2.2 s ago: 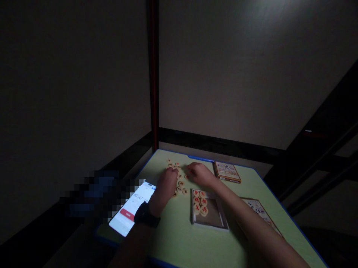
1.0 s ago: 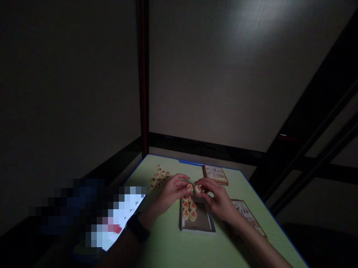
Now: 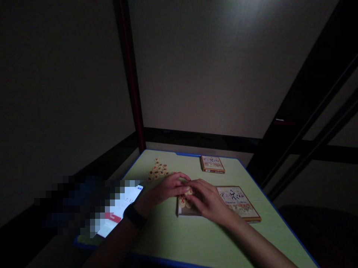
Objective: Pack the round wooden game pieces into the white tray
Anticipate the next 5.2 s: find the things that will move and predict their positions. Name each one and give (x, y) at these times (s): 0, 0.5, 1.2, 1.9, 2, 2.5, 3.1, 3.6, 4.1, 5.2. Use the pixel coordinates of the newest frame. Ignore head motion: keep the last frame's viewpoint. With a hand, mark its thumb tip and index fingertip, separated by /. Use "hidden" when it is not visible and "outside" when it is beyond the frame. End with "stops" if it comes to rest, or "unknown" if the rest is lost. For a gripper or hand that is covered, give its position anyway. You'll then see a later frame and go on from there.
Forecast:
round wooden piece with red character: (189, 191) hidden hidden hidden (181, 210) stops
left hand: (189, 190)/(190, 182) (180, 173)/(175, 176) (179, 174)/(177, 176) (178, 176)/(178, 178) (178, 177)/(177, 179) (184, 214)/(174, 205) (182, 203)/(173, 202) (177, 197)/(171, 197) (186, 208)/(175, 206) unknown
right hand: (189, 196)/(184, 187) (184, 211)/(180, 204) (180, 214)/(185, 209) (180, 221)/(184, 210) (184, 214)/(188, 206) (198, 208)/(192, 205) (197, 205)/(195, 201) (199, 206)/(193, 201) (193, 207)/(193, 203) (198, 182)/(199, 186)

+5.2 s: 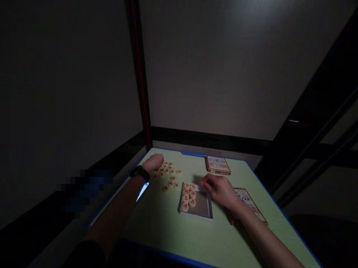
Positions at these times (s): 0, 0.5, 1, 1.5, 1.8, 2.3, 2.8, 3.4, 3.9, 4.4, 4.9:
round wooden piece with red character: hidden hidden (196, 179) (205, 196) (204, 200) (200, 208) (198, 209) (197, 210) (193, 211) stops
right hand: (202, 182)/(204, 186) (204, 180)/(205, 183) (199, 180)/(201, 180) (206, 197)/(206, 190) (209, 202)/(202, 203) (207, 207)/(198, 210) (203, 213)/(199, 209) (204, 207)/(198, 205) (201, 211)/(198, 205) (202, 207)/(199, 204) (200, 207)/(198, 203)

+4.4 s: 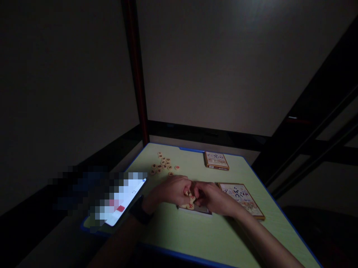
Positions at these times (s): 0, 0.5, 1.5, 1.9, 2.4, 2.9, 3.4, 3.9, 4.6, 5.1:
round wooden piece with red character: (177, 167) (180, 169) (187, 172) (191, 204) stops
left hand: (186, 196)/(183, 193) (177, 173)/(176, 175) (176, 167)/(175, 167) (179, 172)/(179, 172) (179, 171)/(179, 172) (179, 172)/(179, 173) (158, 162)/(160, 162) (155, 165)/(159, 167) (196, 210)/(191, 214) (203, 217)/(191, 222)
right hand: (201, 202)/(198, 199) (199, 202)/(197, 199) (190, 175)/(186, 174) (196, 208)/(192, 209) (194, 208)/(191, 207) (190, 207)/(190, 210) (200, 188)/(202, 195) (201, 185)/(203, 192) (185, 170)/(180, 173) (177, 160)/(173, 163)

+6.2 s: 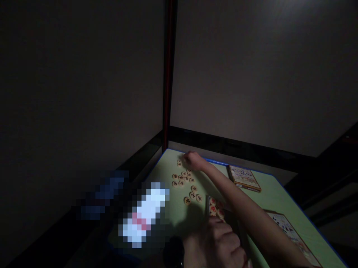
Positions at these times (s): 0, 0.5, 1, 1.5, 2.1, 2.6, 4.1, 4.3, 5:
round wooden piece with black character: (184, 159) (189, 164) (190, 171) (188, 172) (219, 177) (239, 190) (232, 203) (227, 206) (226, 208)
right hand: (188, 162)/(184, 162) (192, 169)/(186, 167) (196, 172)/(188, 171) (191, 175)/(188, 177) (218, 180)/(218, 172) (237, 193)/(236, 184) (232, 206)/(228, 199) (229, 212)/(226, 210) (230, 211)/(224, 206)

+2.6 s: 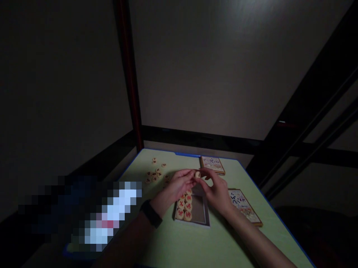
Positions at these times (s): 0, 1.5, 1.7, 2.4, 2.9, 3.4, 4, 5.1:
round wooden piece with black character: (197, 174) (195, 187) (193, 191) (193, 193) stops
left hand: (197, 174)/(197, 172) (182, 166)/(183, 174) (184, 175)/(182, 182) (186, 178)/(185, 184) (181, 171)/(179, 177) (159, 170)/(161, 173) (148, 163)/(152, 160) (152, 161)/(158, 160)
right hand: (198, 178)/(198, 170) (196, 190)/(194, 185) (195, 195)/(193, 195) (197, 195)/(191, 192) (200, 196)/(190, 187) (205, 183)/(196, 179) (205, 185)/(195, 183) (205, 187)/(196, 185)

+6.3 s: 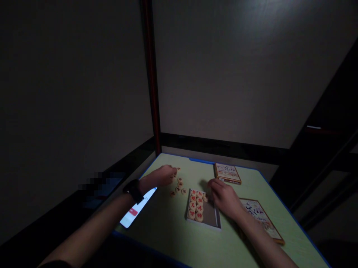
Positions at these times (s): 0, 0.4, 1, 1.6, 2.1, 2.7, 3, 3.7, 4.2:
round wooden piece with black character: hidden (206, 179) (211, 180) (211, 184) (210, 195) (207, 197) stops
round wooden piece with black character: hidden hidden (202, 179) (201, 179) (204, 183) (204, 185) (204, 186) (206, 188) (212, 198)
left hand: (171, 178)/(174, 180) (208, 185)/(205, 176) (206, 183)/(203, 175) (204, 184)/(203, 176) (204, 188)/(205, 181) (205, 191)/(206, 183) (206, 192)/(207, 181) (209, 195)/(207, 194) (201, 180)/(202, 184)
right hand: (214, 190)/(206, 189) (209, 185)/(203, 179) (211, 182)/(207, 178) (211, 188)/(207, 183) (212, 203)/(211, 196) (214, 202)/(210, 195) (214, 196)/(205, 185) (209, 191)/(202, 187) (217, 200)/(213, 199)

